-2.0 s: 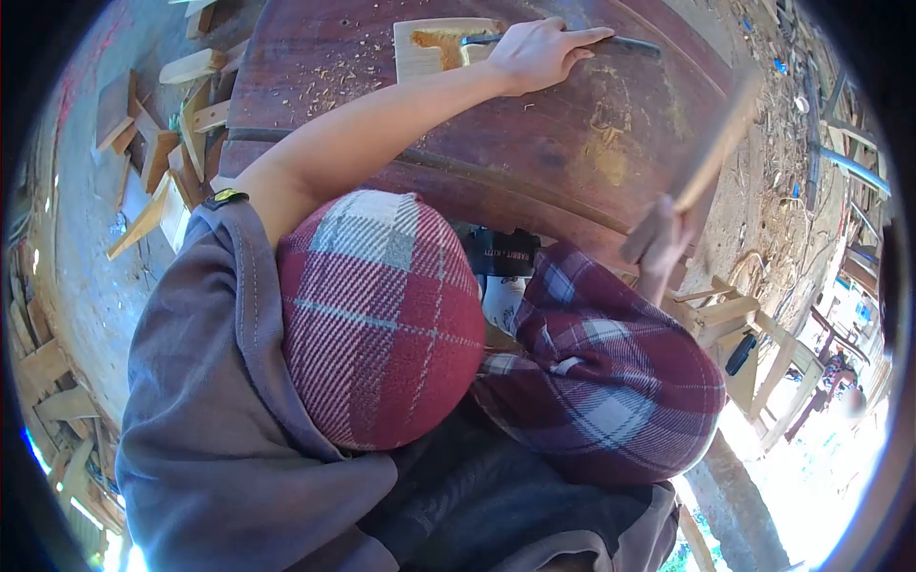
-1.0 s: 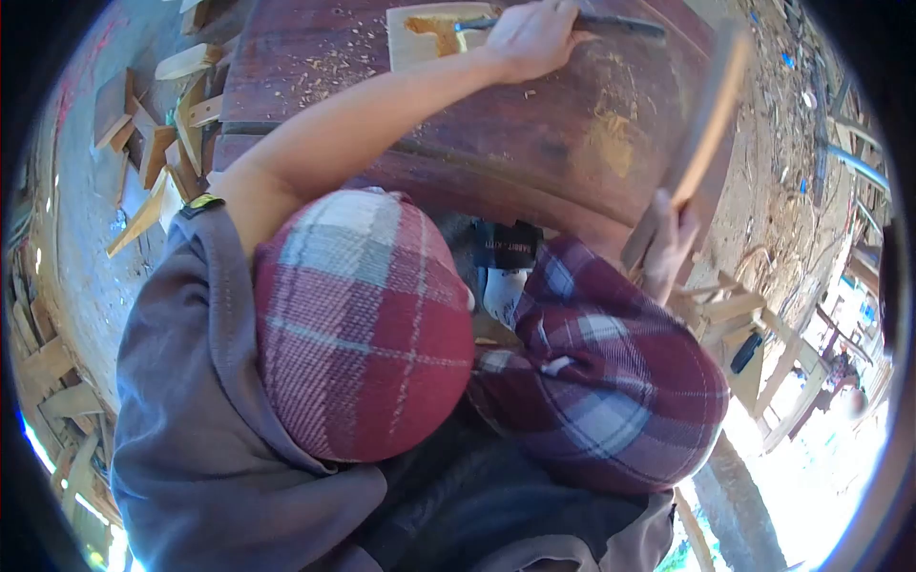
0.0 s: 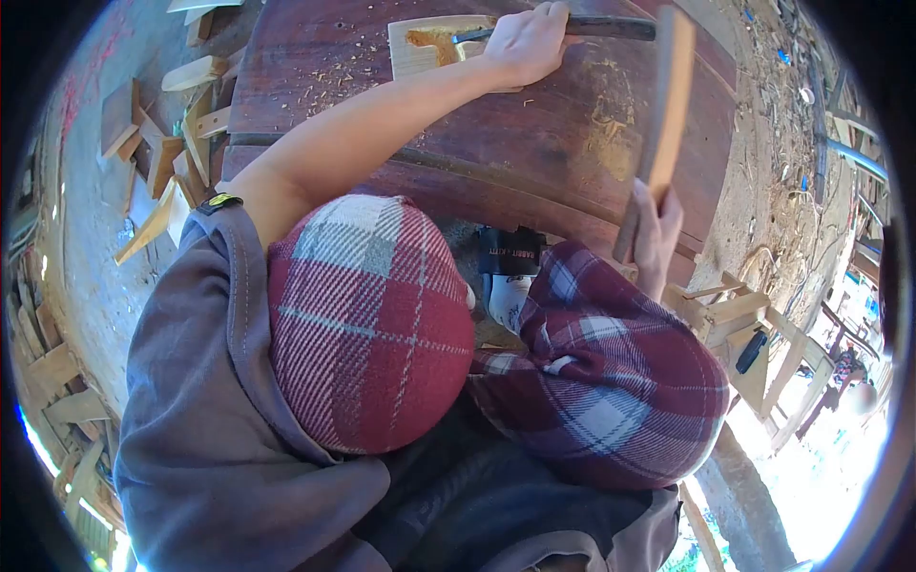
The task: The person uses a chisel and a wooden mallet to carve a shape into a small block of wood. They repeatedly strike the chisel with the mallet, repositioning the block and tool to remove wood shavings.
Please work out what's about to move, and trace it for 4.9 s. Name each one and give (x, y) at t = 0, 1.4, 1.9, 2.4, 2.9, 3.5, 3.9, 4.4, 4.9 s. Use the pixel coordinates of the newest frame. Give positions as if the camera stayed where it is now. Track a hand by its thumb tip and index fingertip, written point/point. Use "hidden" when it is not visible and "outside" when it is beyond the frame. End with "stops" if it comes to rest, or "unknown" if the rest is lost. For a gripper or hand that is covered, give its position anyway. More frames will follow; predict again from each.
dark metal chisel: (558, 26) (563, 36) (555, 31) (562, 34) (560, 31) (551, 32) (569, 44) (564, 38) (560, 35)
long wooden mallet stick: (660, 136) (682, 146) (725, 163) (743, 166) (718, 155) (682, 144) (735, 172) (746, 163) (760, 156)
left hand: (576, 35)/(556, 18) (588, 51)/(610, 26) (583, 42)/(601, 12) (587, 45)/(609, 15) (583, 42)/(579, 16) (585, 38)/(568, 14) (597, 67)/(593, 34) (599, 58)/(628, 38) (596, 54)/(625, 34)
right hand: (641, 182)/(648, 187) (657, 182)/(661, 195) (685, 193)/(680, 194) (707, 198)/(707, 198) (672, 182)/(665, 189) (649, 184)/(653, 191) (703, 203)/(697, 200) (713, 197)/(708, 191) (720, 185)/(714, 182)

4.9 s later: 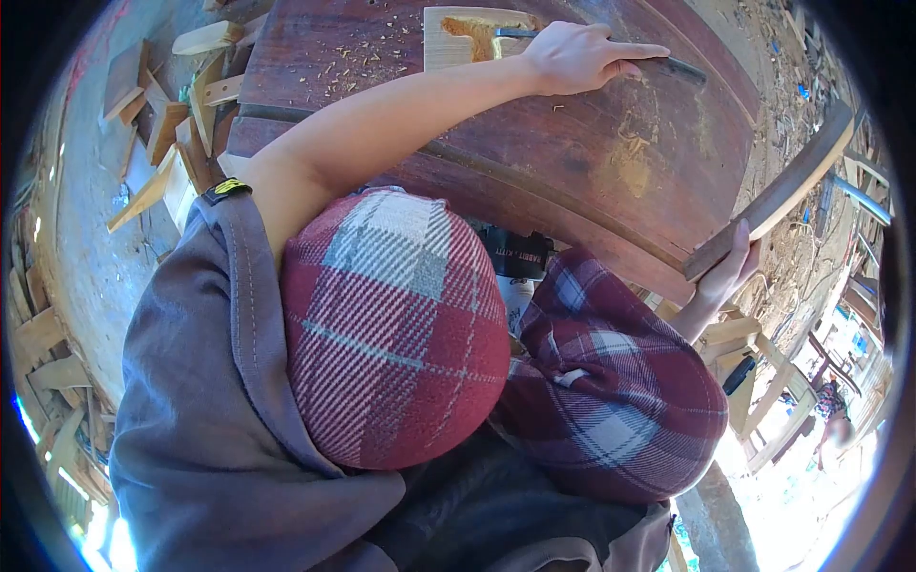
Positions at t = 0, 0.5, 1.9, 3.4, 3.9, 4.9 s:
dark metal chisel: (603, 46) (600, 43) (597, 41) (585, 38) (585, 40) (573, 30)
long wooden mallet stick: (779, 196) (687, 157) (727, 174) (734, 197) (684, 159) (741, 195)
left hand: (636, 71)/(668, 56) (635, 66)/(663, 51) (633, 65)/(656, 46) (624, 51)/(592, 32) (626, 51)/(592, 30) (615, 51)/(595, 27)
right hand: (737, 217)/(730, 212) (682, 196)/(669, 199) (707, 218)/(696, 219) (698, 214)/(680, 214) (669, 199)/(662, 205) (711, 227)/(701, 219)

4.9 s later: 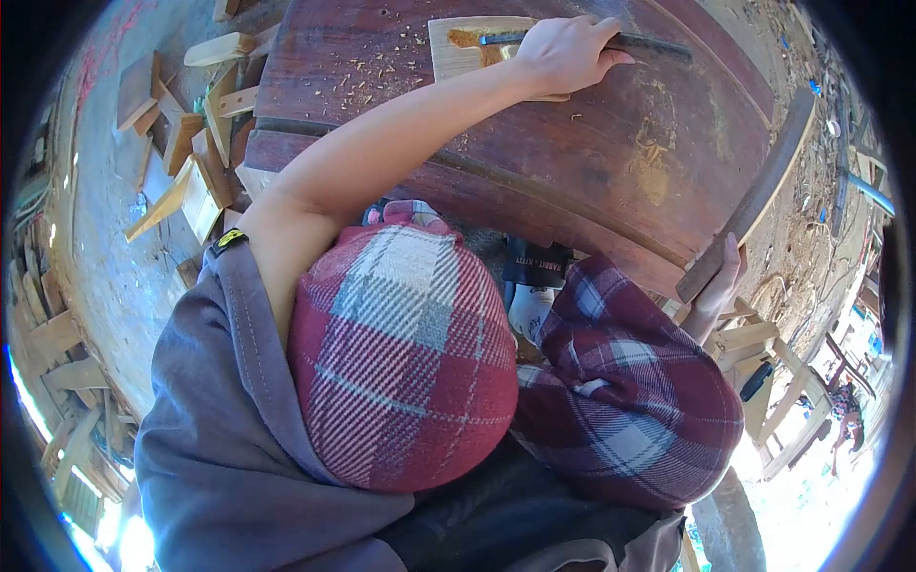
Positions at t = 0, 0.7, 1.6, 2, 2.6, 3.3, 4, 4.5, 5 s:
dark metal chisel: (587, 37) (585, 40) (584, 40) (578, 38) (579, 37) (570, 32) (562, 32) (561, 34) (557, 27)
long wooden mallet stick: (759, 202) (730, 182) (771, 195) (746, 185) (738, 175) (711, 158) (701, 149) (748, 171) (692, 151)
left hand: (631, 58)/(609, 33) (627, 59)/(602, 39) (622, 50)/(603, 30) (618, 47)/(597, 26) (619, 42)/(597, 27) (608, 37)/(585, 25) (600, 36)/(575, 25) (603, 36)/(575, 28) (598, 28)/(576, 14)
right hand: (729, 235)/(719, 226) (711, 213)/(695, 213) (723, 205)/(707, 208) (704, 204)/(691, 204) (710, 197)/(697, 202) (701, 194)/(684, 194) (688, 188)/(678, 191) (706, 184)/(691, 188) (671, 191)/(673, 195)

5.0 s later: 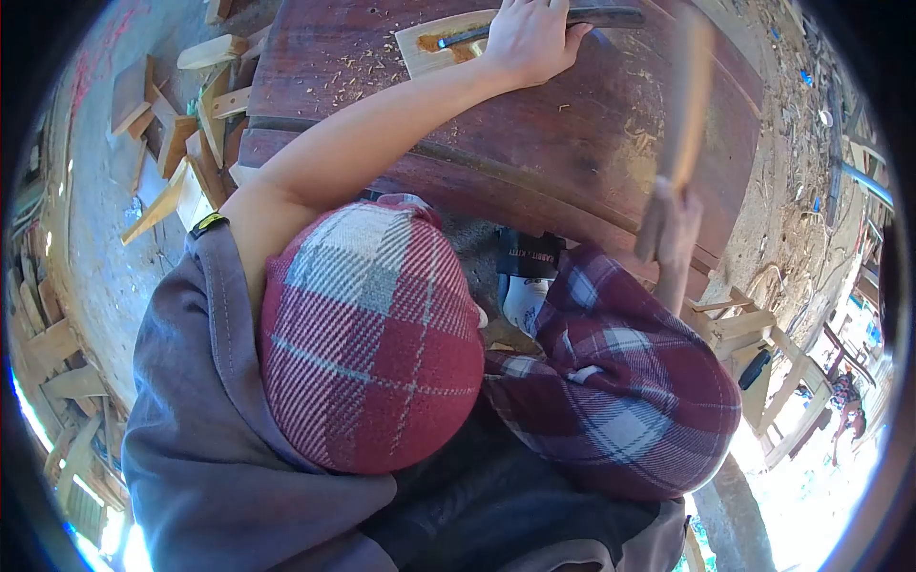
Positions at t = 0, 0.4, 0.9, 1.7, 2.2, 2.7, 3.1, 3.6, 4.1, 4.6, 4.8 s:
long wooden mallet stick: (680, 137) (729, 172) (746, 163) (726, 156) (713, 163) (735, 173) (741, 149) (743, 167) (657, 112) (698, 117) (669, 110)
left hand: (583, 19)/(561, 7) (588, 19)/(573, 0) (577, 4)/outside (580, 7)/outside (596, 24)/outside (594, 18)/outside (596, 16)/outside (593, 14)/(571, 0) (580, 7)/outside stops
right hand: (660, 178)/(663, 182) (700, 203)/(690, 204) (703, 194)/(695, 196) (706, 188)/(689, 190) (698, 202)/(684, 207) (718, 209)/(700, 209) (710, 183)/(692, 177) (699, 183)/(686, 184) (661, 147)/(654, 154) (683, 152)/(668, 152) (670, 143)/(661, 146)

